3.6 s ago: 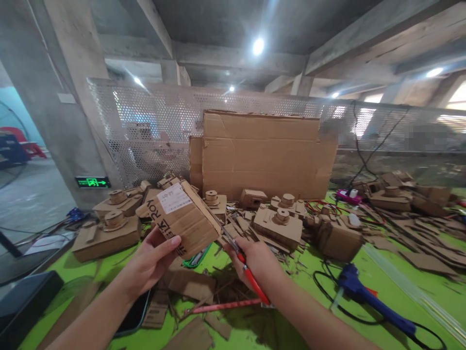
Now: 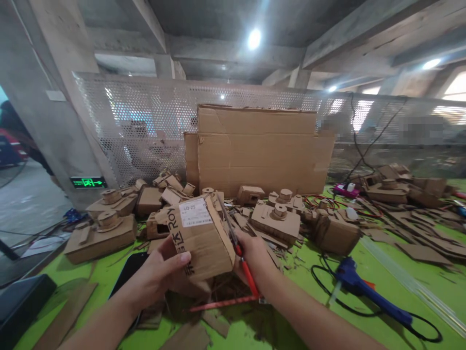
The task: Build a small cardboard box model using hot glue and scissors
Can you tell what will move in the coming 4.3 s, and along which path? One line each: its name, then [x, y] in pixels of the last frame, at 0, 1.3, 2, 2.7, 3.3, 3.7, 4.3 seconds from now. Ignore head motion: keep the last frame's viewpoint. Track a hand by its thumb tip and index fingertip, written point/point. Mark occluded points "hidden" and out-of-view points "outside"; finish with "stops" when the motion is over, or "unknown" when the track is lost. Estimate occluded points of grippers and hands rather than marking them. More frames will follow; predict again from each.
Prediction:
small cardboard box with white label: [202, 237] [177, 220] [187, 225] [194, 228] [173, 215] [175, 218] [191, 230]
scissors with red and yellow handles: hidden [238, 259] [242, 256] [246, 252] [242, 256] [239, 257] hidden
left hand: [190, 251]/[194, 235] [184, 242]/[174, 235] [190, 248]/[188, 234] [187, 237]/[190, 231] [164, 226]/[163, 217] [167, 229]/[164, 217] [184, 237]/[176, 226]

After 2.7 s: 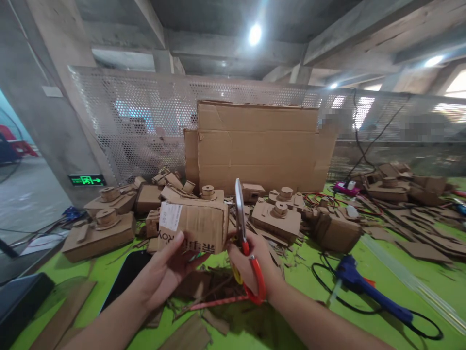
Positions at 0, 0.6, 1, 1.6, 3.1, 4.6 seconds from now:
small cardboard box with white label: [194, 226] [172, 213] [175, 216] [190, 228] [187, 223] [196, 232]
left hand: [187, 235]/[190, 228] [164, 224]/[162, 215] [167, 227]/[163, 215] [183, 235]/[176, 224] [181, 234]/[172, 221] [187, 239]/[185, 224]

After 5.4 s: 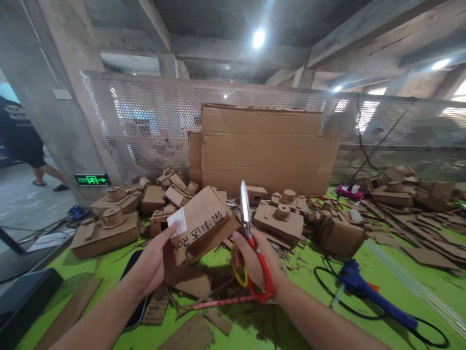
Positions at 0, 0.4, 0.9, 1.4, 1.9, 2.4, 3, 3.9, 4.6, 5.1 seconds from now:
small cardboard box with white label: [202, 225] [211, 234] [186, 205] [178, 205] [174, 203] [182, 206] [182, 208] [181, 204] [166, 201] [172, 202]
scissors with red and yellow handles: [251, 244] [256, 241] [246, 249] [240, 256] [243, 257] [243, 259] [240, 269] [236, 263] stops
left hand: [183, 227]/[195, 223] [195, 236]/[203, 235] [173, 224]/[181, 215] [177, 229]/[175, 220] [166, 222]/[160, 212] [164, 218]/[162, 205] [167, 217]/[165, 205] [168, 222]/[167, 208] [172, 224]/[165, 214] [176, 226]/[170, 211]
right hand: [232, 232]/[237, 247] [240, 224]/[242, 243] [225, 240]/[229, 243] [223, 249]/[226, 249] [228, 255]/[233, 251] [226, 260]/[237, 258] [222, 263]/[237, 264] [219, 263]/[232, 261] [220, 259]/[230, 259] [222, 257]/[235, 257]

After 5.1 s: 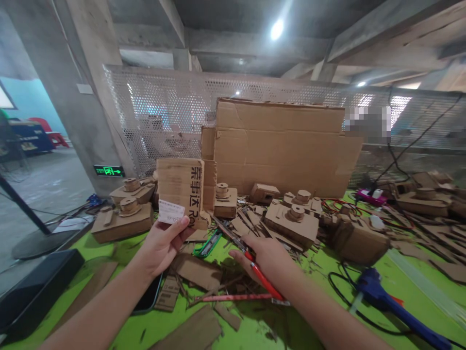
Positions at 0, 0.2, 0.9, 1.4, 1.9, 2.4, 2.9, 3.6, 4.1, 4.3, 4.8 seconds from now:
small cardboard box with white label: [186, 193] [186, 193] [185, 191] [189, 195] [188, 192] [189, 197] [174, 191] [179, 192] [165, 189] [170, 192] [172, 192]
left hand: [190, 218]/[184, 203] [190, 218]/[184, 205] [186, 217]/[181, 202] [189, 218]/[182, 203] [184, 215]/[181, 207] [192, 221]/[188, 213] [186, 219]/[180, 204] [184, 222]/[182, 210] [180, 217]/[179, 204] [187, 222]/[185, 203] [184, 223]/[187, 205]

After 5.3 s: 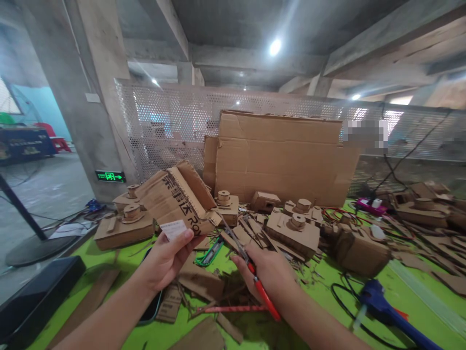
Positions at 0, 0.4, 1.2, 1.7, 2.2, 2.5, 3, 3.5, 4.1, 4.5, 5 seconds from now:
small cardboard box with white label: [178, 201] [203, 210] [223, 222] [222, 216] [182, 203] [193, 208] [205, 210] [205, 212] [212, 215] [217, 219] [215, 218]
scissors with red and yellow handles: [250, 266] [266, 252] [269, 251] [261, 259] [264, 262] [259, 272] [258, 272] [256, 275] [253, 281] stops
left hand: [193, 229]/[191, 209] [191, 226]/[197, 219] [188, 231]/[206, 224] [209, 239]/[208, 239] [171, 219]/[174, 215] [176, 219]/[178, 217] [198, 225]/[193, 225] [211, 232]/[208, 237] [220, 244]/[211, 247] [222, 245]/[218, 254] [216, 240]/[215, 254]
right hand: [236, 255]/[245, 266] [248, 240]/[249, 250] [253, 230]/[254, 246] [240, 240]/[242, 250] [244, 265]/[244, 269] [240, 275]/[250, 280] [237, 269]/[254, 282] [237, 269]/[250, 280] [232, 272]/[245, 281] [233, 272]/[241, 279] [229, 279]/[244, 284]

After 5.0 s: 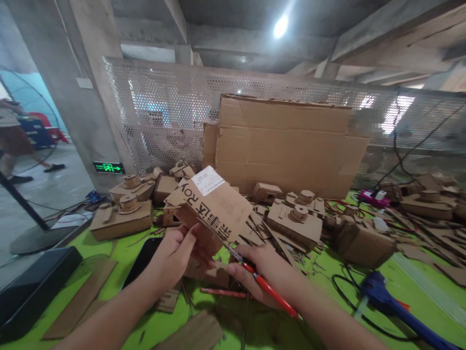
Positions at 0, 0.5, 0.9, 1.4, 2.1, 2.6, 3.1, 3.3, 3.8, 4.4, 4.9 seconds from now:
small cardboard box with white label: [213, 209] [219, 213] [218, 213] [220, 217] [223, 220] [223, 219] [227, 222] stops
left hand: [215, 231]/[214, 246] [218, 236]/[215, 254] [214, 235]/[215, 257] [213, 226]/[213, 258] [213, 234]/[210, 260] [217, 237]/[211, 265] [200, 218]/[201, 221] [201, 215]/[203, 221] [197, 216]/[200, 221] stops
right hand: [228, 271]/[243, 276] [229, 265]/[232, 265] [233, 269]/[224, 258] [229, 267]/[243, 282] [233, 270]/[229, 271] [241, 271]/[227, 267] [240, 265]/[240, 268] [239, 267]/[241, 269] [240, 266]/[244, 270] [238, 266]/[248, 270] [242, 259]/[245, 261]

